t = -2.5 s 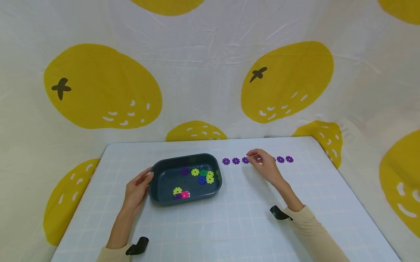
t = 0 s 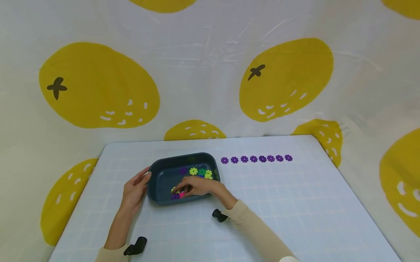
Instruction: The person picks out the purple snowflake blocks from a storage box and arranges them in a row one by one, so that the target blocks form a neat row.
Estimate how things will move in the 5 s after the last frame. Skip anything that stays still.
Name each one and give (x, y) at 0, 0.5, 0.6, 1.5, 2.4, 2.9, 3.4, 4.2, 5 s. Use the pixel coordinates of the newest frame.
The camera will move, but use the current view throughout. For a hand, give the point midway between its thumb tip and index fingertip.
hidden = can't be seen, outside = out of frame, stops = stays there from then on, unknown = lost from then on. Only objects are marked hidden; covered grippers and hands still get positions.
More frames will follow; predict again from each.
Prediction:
purple snowflake block: (176, 196) (179, 191) (180, 186) (193, 166) (227, 154) (246, 151) (265, 150) (290, 153) (297, 156)
right hand: (176, 198) (177, 192) (177, 187) (193, 166) (230, 154) (248, 152) (269, 150) (294, 152) (303, 156)

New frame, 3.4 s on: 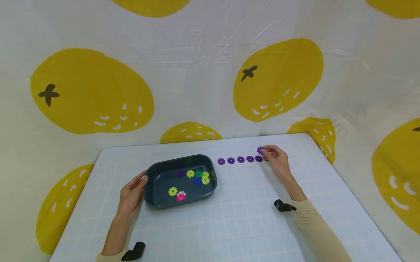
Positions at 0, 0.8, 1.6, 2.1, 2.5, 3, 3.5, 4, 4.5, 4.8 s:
purple snowflake block: (261, 150) (285, 152) (292, 154) stops
right hand: (264, 149) (290, 151) (298, 155) (298, 154) (297, 155) (298, 156) (296, 153) (281, 149) (264, 147) (251, 147)

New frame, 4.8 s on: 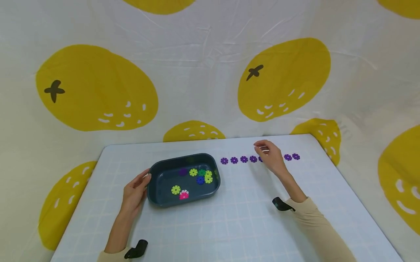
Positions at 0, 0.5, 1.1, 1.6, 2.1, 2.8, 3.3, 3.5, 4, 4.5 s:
purple snowflake block: (183, 172) (183, 172) (183, 172) (183, 172) (183, 172) (183, 172) (184, 175) (184, 179) (193, 189) (200, 182)
right hand: (255, 147) (235, 149) (210, 156) (196, 161) (187, 165) (180, 174) (181, 177) (181, 180) (190, 191) (197, 181)

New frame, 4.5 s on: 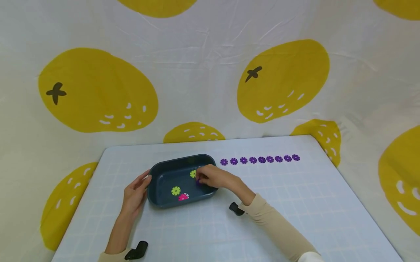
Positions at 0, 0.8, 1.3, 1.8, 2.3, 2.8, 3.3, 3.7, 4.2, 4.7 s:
purple snowflake block: (199, 183) (214, 160) (231, 155) (249, 153) (267, 150) (283, 150) (295, 152) (302, 153) (305, 156) (305, 157)
right hand: (196, 182) (214, 161) (232, 155) (251, 153) (270, 150) (286, 150) (300, 151) (307, 152) (308, 156) (310, 156)

